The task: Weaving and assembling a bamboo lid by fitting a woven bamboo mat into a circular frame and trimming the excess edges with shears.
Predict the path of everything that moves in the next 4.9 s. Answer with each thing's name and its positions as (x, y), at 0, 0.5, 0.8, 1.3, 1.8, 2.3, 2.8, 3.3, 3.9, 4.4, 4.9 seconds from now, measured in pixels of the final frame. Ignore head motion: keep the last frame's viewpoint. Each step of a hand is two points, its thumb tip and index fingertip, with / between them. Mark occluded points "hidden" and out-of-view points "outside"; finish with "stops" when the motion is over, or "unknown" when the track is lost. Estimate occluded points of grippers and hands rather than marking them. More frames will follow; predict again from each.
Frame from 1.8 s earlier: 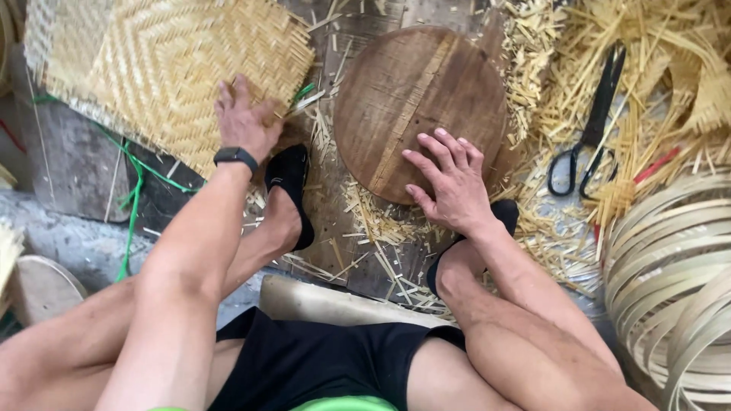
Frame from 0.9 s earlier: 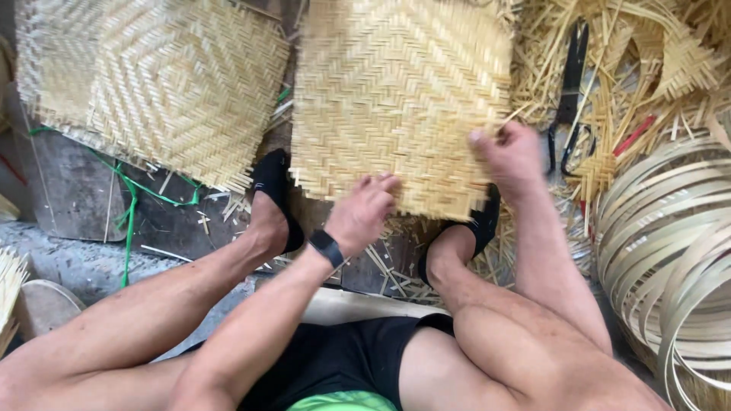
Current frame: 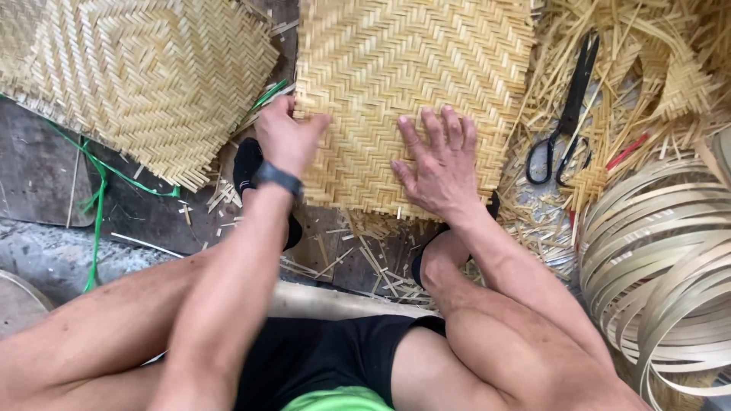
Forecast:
woven bamboo mat: (411, 97) (399, 100) (392, 109) (396, 147) (396, 147) (396, 147) (396, 147) (396, 147) (396, 147) (396, 147) (411, 111)
bamboo hoop: hidden hidden hidden hidden (453, 87) (416, 70) (403, 110) (400, 114) (402, 109) (408, 121) hidden
left hand: (326, 118)/(310, 116) (319, 114)/(303, 104) (312, 125)/(303, 114) (335, 91)/(301, 54) (291, 25)/(318, 60) (275, 49)/(306, 62) (319, 98)/(315, 78) (319, 100)/(311, 94) (318, 99)/(308, 96) (335, 89)/(329, 83) unknown
right hand: (393, 164)/(402, 120) (390, 167)/(396, 119) (471, 153)/(508, 114) outside (675, 95)/(699, 10) (572, 84)/(582, 42) (496, 128)/(505, 110) (493, 135)/(498, 127) (492, 130)/(494, 123) (428, 160)/(459, 114) (368, 185)/(380, 137)

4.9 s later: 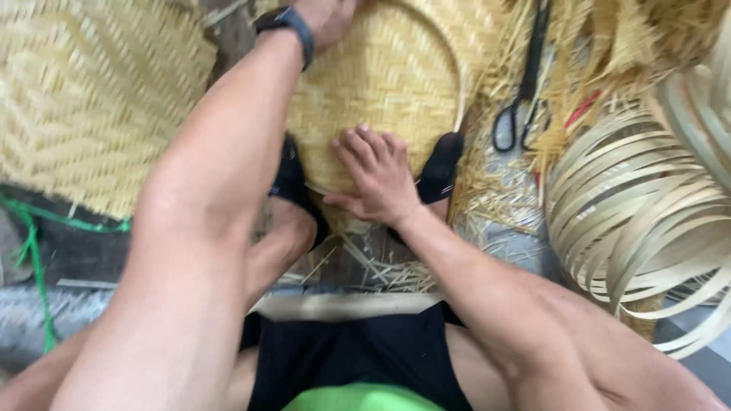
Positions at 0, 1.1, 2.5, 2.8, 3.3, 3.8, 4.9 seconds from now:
round wooden mold: hidden hidden hidden hidden (377, 128) (379, 118) (354, 129)
woven bamboo mat: (375, 97) (368, 118) (359, 141) (396, 123) (401, 146) (406, 126) (366, 143)
bamboo hoop: hidden (361, 119) (347, 122) (367, 92) (377, 128) (379, 119) (354, 131)
black shears: (527, 91) (527, 91) (527, 91) (527, 91) (527, 91) (527, 91) (469, 135)
right hand: (332, 177)/(339, 123) (444, 34)/(428, 76) (460, 130)/(454, 125) (536, 127)/(484, 114) (448, 125)/(482, 96) (399, 122)/(439, 71) (463, 162)/(496, 164)

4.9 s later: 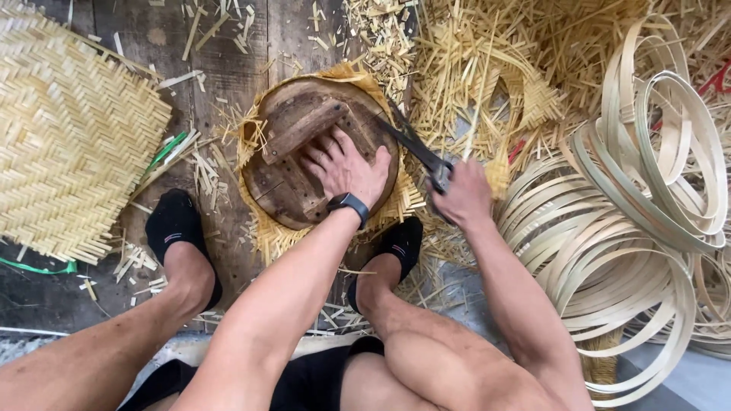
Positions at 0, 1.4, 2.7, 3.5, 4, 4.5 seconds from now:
round wooden mold: (320, 152) (327, 158) (324, 159) (313, 162) (320, 163) (320, 169)
bamboo hoop: (320, 153) (327, 158) (324, 159) (313, 162) (320, 163) (320, 169)
black shears: (425, 155) (427, 144) (438, 149) (400, 137) stops
left hand: (383, 149)/(329, 126) (360, 217)/(358, 160) (359, 215)/(355, 147) (375, 172)/(320, 142) (370, 201)/(332, 148) (354, 222)/(342, 161)
right hand: (423, 180)/(454, 181) (437, 163)/(457, 156) (456, 163)/(464, 166) (451, 143)/(447, 146) (436, 150)/(448, 146) (441, 147)/(450, 149)

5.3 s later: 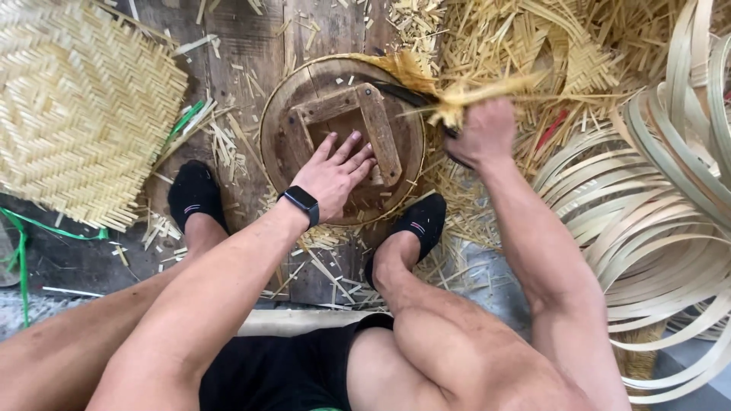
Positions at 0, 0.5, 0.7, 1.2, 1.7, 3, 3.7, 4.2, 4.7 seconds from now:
round wooden mold: (343, 139) (339, 143) (334, 145) (336, 138) (347, 142) (343, 138) (344, 102) (342, 102) (416, 127)
woven bamboo mat: (343, 139) (339, 143) (334, 145) (337, 138) (346, 139) (343, 137) (343, 102) (341, 103) (362, 50)
bamboo hoop: (343, 139) (339, 143) (334, 145) (337, 138) (346, 139) (343, 137) (343, 102) (341, 103) (362, 47)
black shears: (427, 104) (439, 104) (416, 96) (589, 57) (494, 118) stops
left hand: (339, 195)/(372, 156) (324, 206)/(361, 174) (316, 201)/(354, 179) (312, 196)/(349, 186) (401, 83)/(398, 72) (270, 126)/(264, 123) (295, 171)/(287, 168) (296, 161)/(277, 159) (281, 120)/(276, 82)
right hand: (451, 130)/(471, 115) (467, 138)/(478, 117) (454, 127)/(467, 123) (549, 71)/(550, 92) (438, 157)/(446, 148) (412, 166)/(415, 165) (411, 152)/(415, 157) (422, 125)/(434, 108) (479, 117)/(437, 93)

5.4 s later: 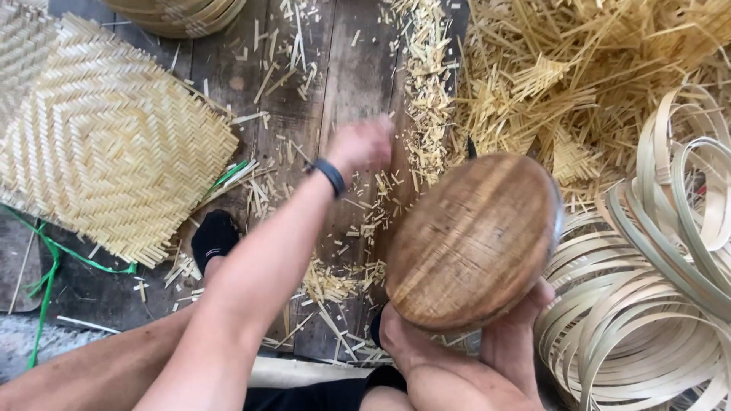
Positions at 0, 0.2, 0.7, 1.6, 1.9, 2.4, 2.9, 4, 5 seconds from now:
round wooden mold: (473, 242) (426, 227) (358, 184) (376, 244) hidden hidden hidden hidden hidden
woven bamboo mat: (114, 139) (114, 139) (96, 146) (296, 180) (359, 185) (359, 182) (354, 176) (341, 178) (347, 211)
left hand: (380, 129)/(379, 137) (363, 177)/(368, 194) (196, 190)/(159, 149) (303, 256)/(325, 221) (327, 273)/(349, 255) (287, 181)/(274, 173) (282, 170)/(268, 163) (276, 184)/(263, 164) (300, 154)/(281, 134)
right hand: (506, 231)/(465, 199) (497, 226)/(457, 201) (422, 216)/(413, 212) (468, 196)/(444, 191) (441, 208)/(444, 207) (424, 210)/(430, 202) (404, 199)/(432, 173) (406, 210)/(418, 177) (678, 284)/(683, 276)

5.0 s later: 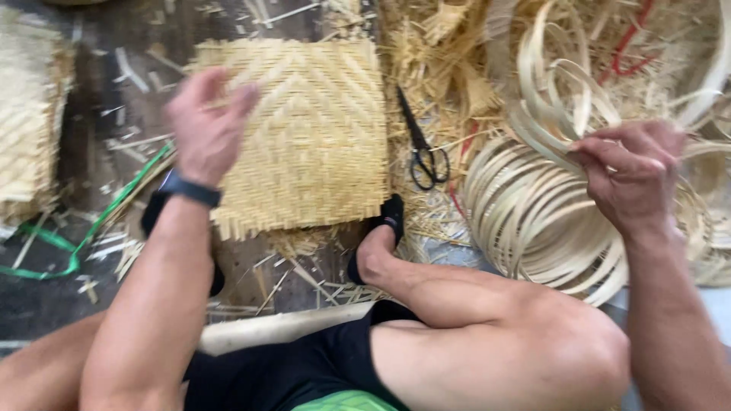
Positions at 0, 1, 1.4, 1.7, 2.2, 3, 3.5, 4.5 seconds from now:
woven bamboo mat: (297, 135) (297, 135) (297, 135) (297, 135) (297, 135) (297, 135) (314, 100) (306, 114)
bamboo hoop: (605, 57) (319, 127) (308, 125) (310, 124) (312, 129) (312, 127) (311, 130) (310, 134)
left hand: (246, 85)/(223, 71) (189, 73)/(199, 98) (218, 112)/(216, 107) (223, 121)/(222, 114) (230, 123)/(222, 116) (232, 114)/(224, 109) unknown
right hand: (581, 154)/(584, 146) (423, 81)/(407, 66) (388, 108)/(389, 90) (387, 113)/(387, 98) (389, 114)/(392, 109) (385, 119)/(390, 112) (284, 198)/(286, 156) (360, 75)/(363, 106)

